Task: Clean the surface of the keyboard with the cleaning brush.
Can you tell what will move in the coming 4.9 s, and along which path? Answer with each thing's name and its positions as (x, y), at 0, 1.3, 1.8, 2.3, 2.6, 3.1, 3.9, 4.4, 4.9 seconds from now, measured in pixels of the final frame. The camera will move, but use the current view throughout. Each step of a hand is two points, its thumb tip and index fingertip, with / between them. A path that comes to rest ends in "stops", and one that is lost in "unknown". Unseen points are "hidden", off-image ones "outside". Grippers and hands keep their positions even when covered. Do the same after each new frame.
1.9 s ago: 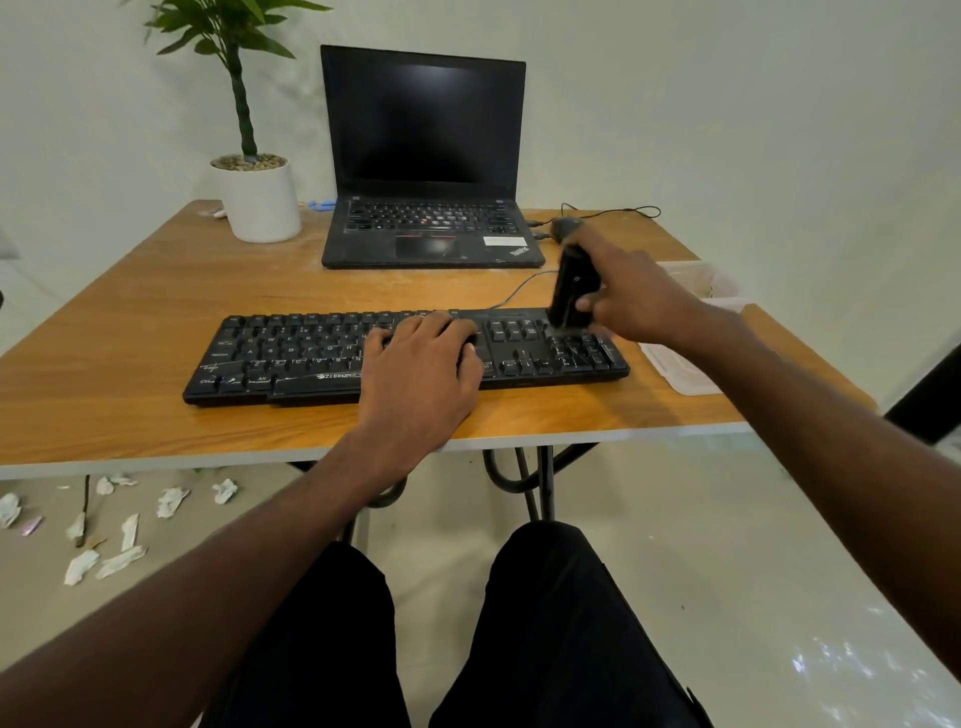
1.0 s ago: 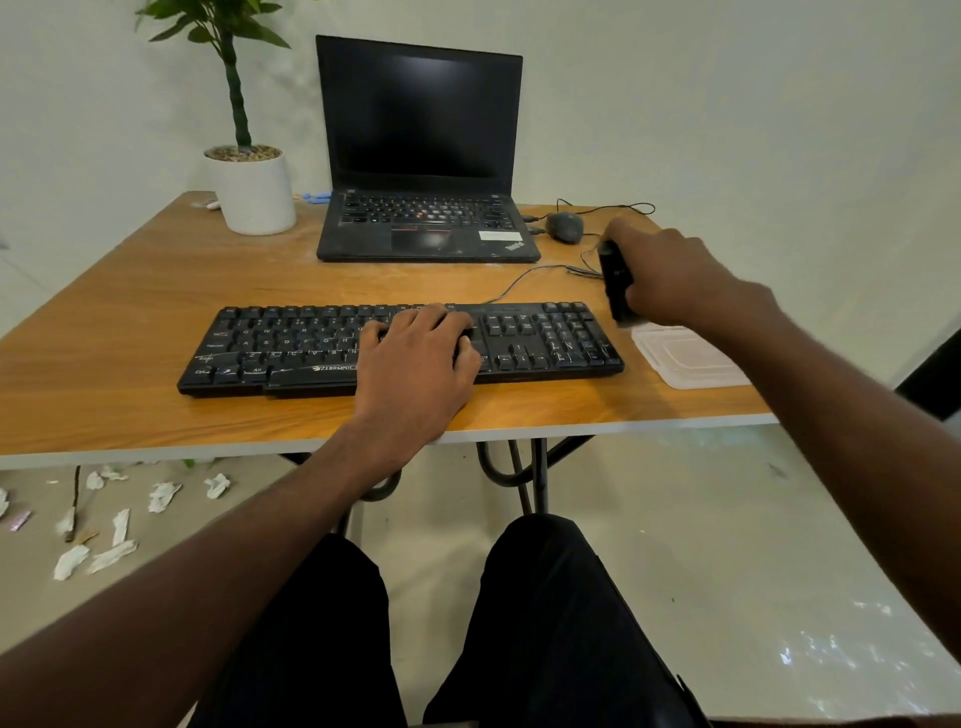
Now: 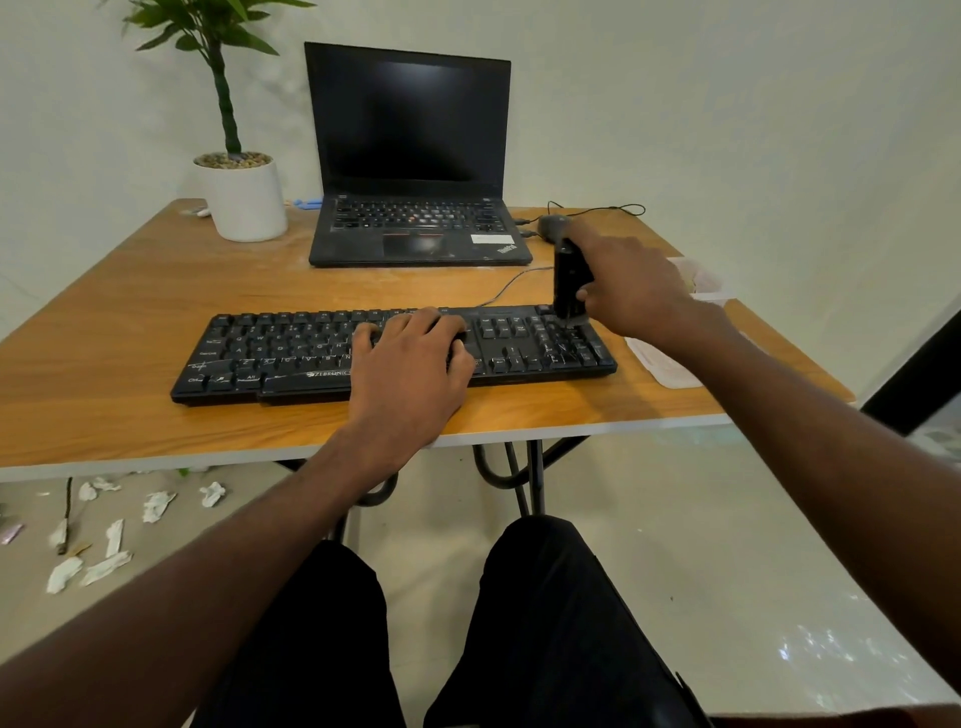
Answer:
black cleaning brush: (571, 281) (404, 265) (228, 279) (165, 290) (218, 279) (169, 318) (264, 301) (303, 297) (324, 296)
left hand: (454, 343)/(455, 325) (227, 336)/(200, 303) (227, 402)/(198, 289) (233, 396)/(195, 296) (230, 397)/(196, 296) (232, 397)/(193, 298) (226, 398)/(202, 302) stops
right hand: (582, 299)/(562, 239) (397, 265)/(412, 217) (220, 282)/(200, 207) (164, 303)/(102, 234) (209, 284)/(158, 225) (182, 327)/(102, 279) (273, 301)/(232, 265) (307, 303)/(251, 272) (337, 296)/(300, 257)

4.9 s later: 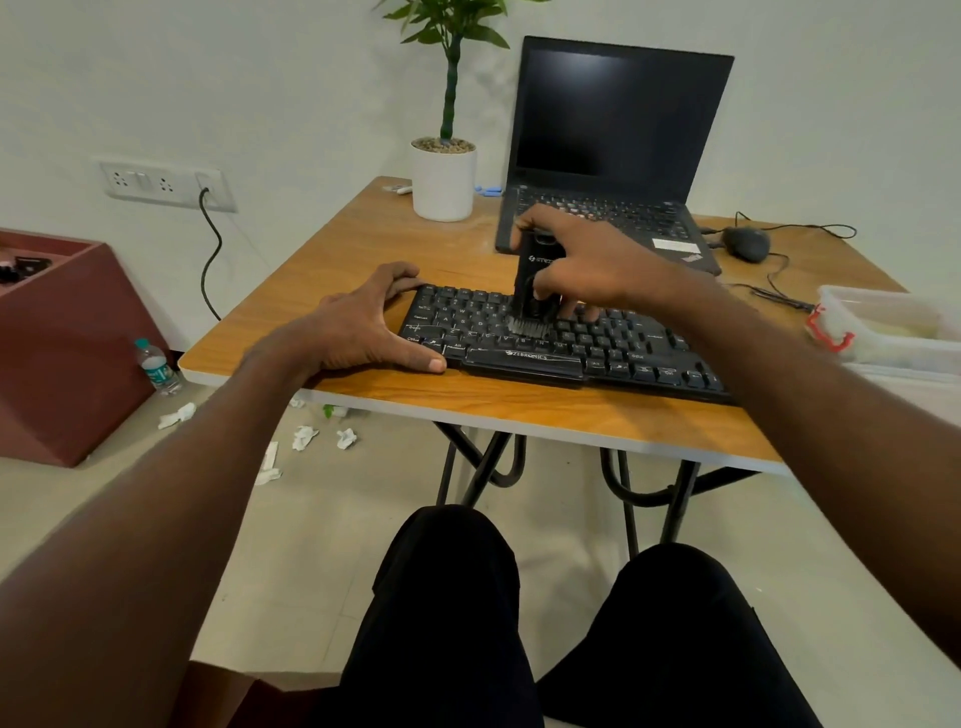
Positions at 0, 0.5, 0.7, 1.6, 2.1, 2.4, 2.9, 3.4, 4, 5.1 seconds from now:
black cleaning brush: (536, 282) (583, 292) (540, 291) (645, 286) (673, 313) (689, 312) (758, 308) (786, 326) (847, 318) (868, 362)
left hand: (442, 361)/(421, 271) (444, 361)/(423, 270) (441, 363)/(424, 271) (543, 314)/(534, 314) (538, 315)/(523, 316) (543, 314)/(522, 318) (657, 371)/(621, 332) (656, 379)/(615, 331) stops
right hand: (548, 284)/(522, 243) (579, 291)/(546, 256) (546, 309)/(517, 259) (638, 296)/(620, 246) (668, 317)/(641, 277) (692, 318)/(674, 269) (749, 312)/(731, 251) (790, 343)/(765, 279) (846, 339)/(818, 287) (857, 361)/(840, 312)

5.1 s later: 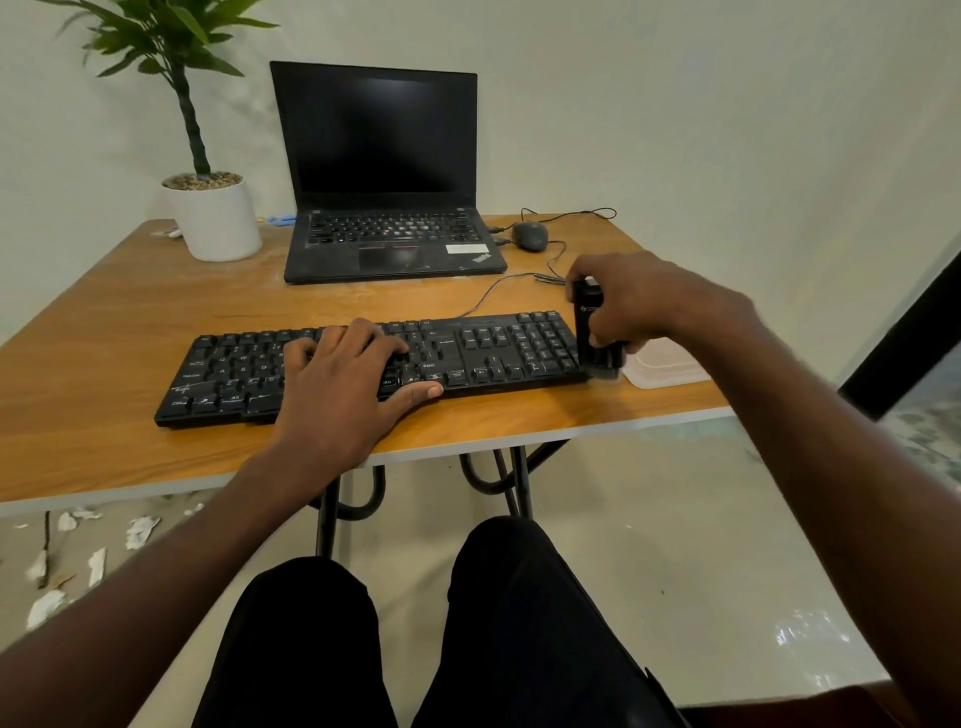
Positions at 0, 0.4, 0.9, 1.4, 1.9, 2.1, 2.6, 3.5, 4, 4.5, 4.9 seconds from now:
black cleaning brush: (596, 327) (545, 277) (371, 277) (168, 328) (167, 348) (146, 339) (178, 337) (252, 332) (271, 324) (295, 324) (226, 324)
left hand: (434, 383)/(401, 346) (382, 346)/(355, 325) (221, 442)/(206, 328) (225, 439)/(181, 312) (227, 435)/(180, 318) (228, 436)/(180, 320) (228, 433)/(173, 316) (223, 434)/(183, 325) stops
right hand: (587, 329)/(570, 290) (539, 281)/(543, 212) (358, 275)/(343, 206) (159, 337)/(121, 268) (182, 366)/(100, 308) (165, 368)/(96, 299) (182, 364)/(107, 299) (257, 345)/(199, 291) (286, 340)/(215, 301) (306, 331)/(269, 280) (233, 338)/(192, 277)

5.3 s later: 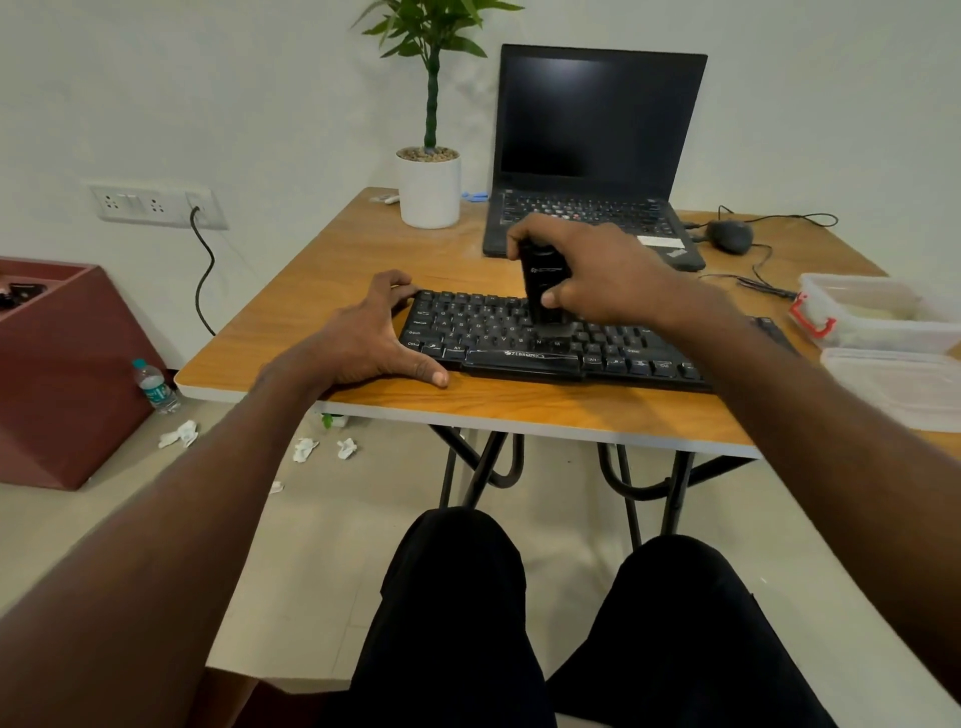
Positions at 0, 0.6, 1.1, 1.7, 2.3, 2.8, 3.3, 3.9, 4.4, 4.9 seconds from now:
black cleaning brush: (547, 287) (576, 300) (570, 298) (651, 307) (663, 294) (669, 316) (791, 308) (781, 325) (778, 333) (856, 322)
left hand: (448, 377)/(416, 281) (515, 313)/(489, 275) (513, 312)/(499, 313) (513, 308)/(498, 311) (513, 309)/(498, 313) (514, 307)/(498, 312) (661, 346)/(632, 333) (677, 379)/(630, 344) stops
right hand: (544, 300)/(510, 255) (580, 313)/(557, 242) (572, 314)/(554, 242) (654, 313)/(633, 243) (665, 308)/(645, 239) (680, 324)/(641, 266) (795, 318)/(827, 240) (795, 334)/(790, 260) (799, 337)/(779, 271) (876, 339)/(857, 261)

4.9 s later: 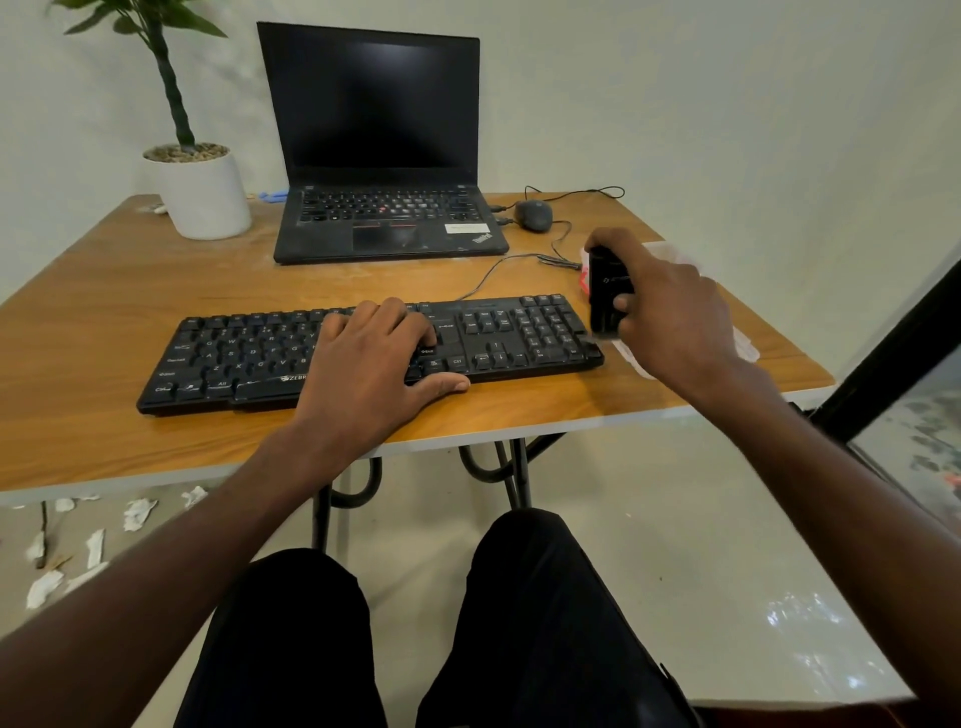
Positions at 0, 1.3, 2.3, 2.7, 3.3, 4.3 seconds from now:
black cleaning brush: (608, 291) (622, 313) (604, 310) (538, 305) (221, 289) (165, 340)
left hand: (465, 377)/(426, 344) (464, 376)/(424, 343) (467, 376)/(426, 342) (355, 379)/(338, 311) (205, 437)/(181, 303) (208, 428)/(171, 297)
right hand: (627, 304)/(596, 236) (615, 328)/(629, 264) (604, 317)/(600, 262) (529, 305)/(531, 225) (206, 292)/(221, 227) (168, 351)/(87, 284)

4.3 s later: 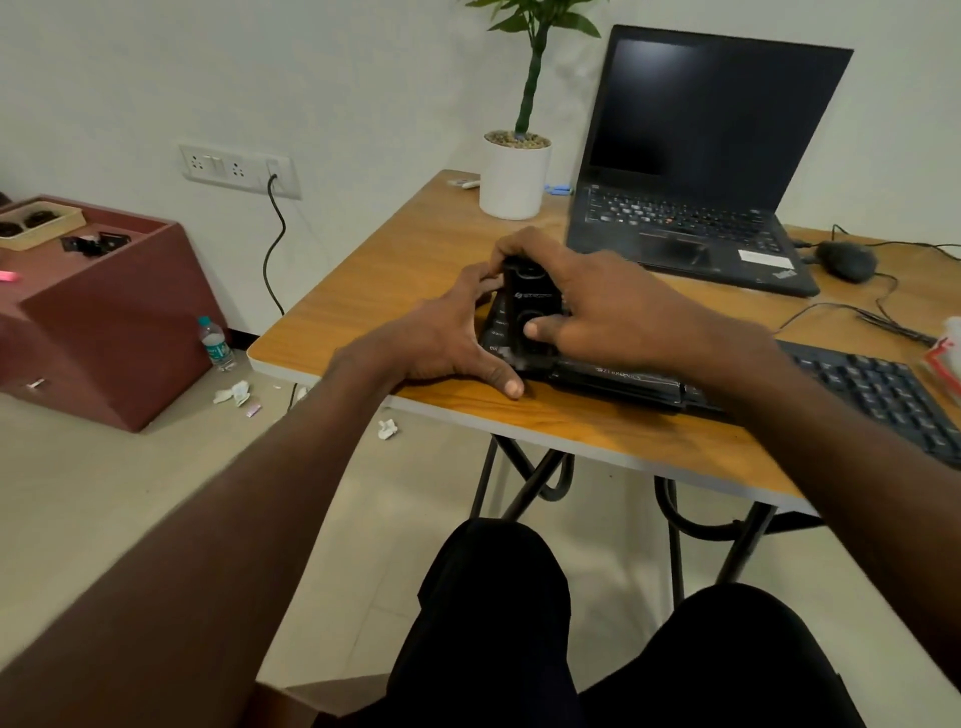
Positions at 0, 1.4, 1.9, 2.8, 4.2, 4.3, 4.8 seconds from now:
black cleaning brush: (532, 308) (618, 314) (611, 323) (557, 333) (730, 355) (777, 361) (720, 356)
left hand: (527, 394)/(508, 266) (525, 395)/(507, 275) (523, 398)/(509, 276) (524, 394)/(509, 275) (654, 342)/(632, 334) (654, 346)/(630, 333) (645, 342)/(624, 334)
right hand: (529, 317)/(498, 245) (607, 317)/(575, 248) (614, 346)/(586, 272) (569, 347)/(534, 270) (747, 366)/(718, 289) (772, 364)/(733, 296) (727, 367)/(695, 294)

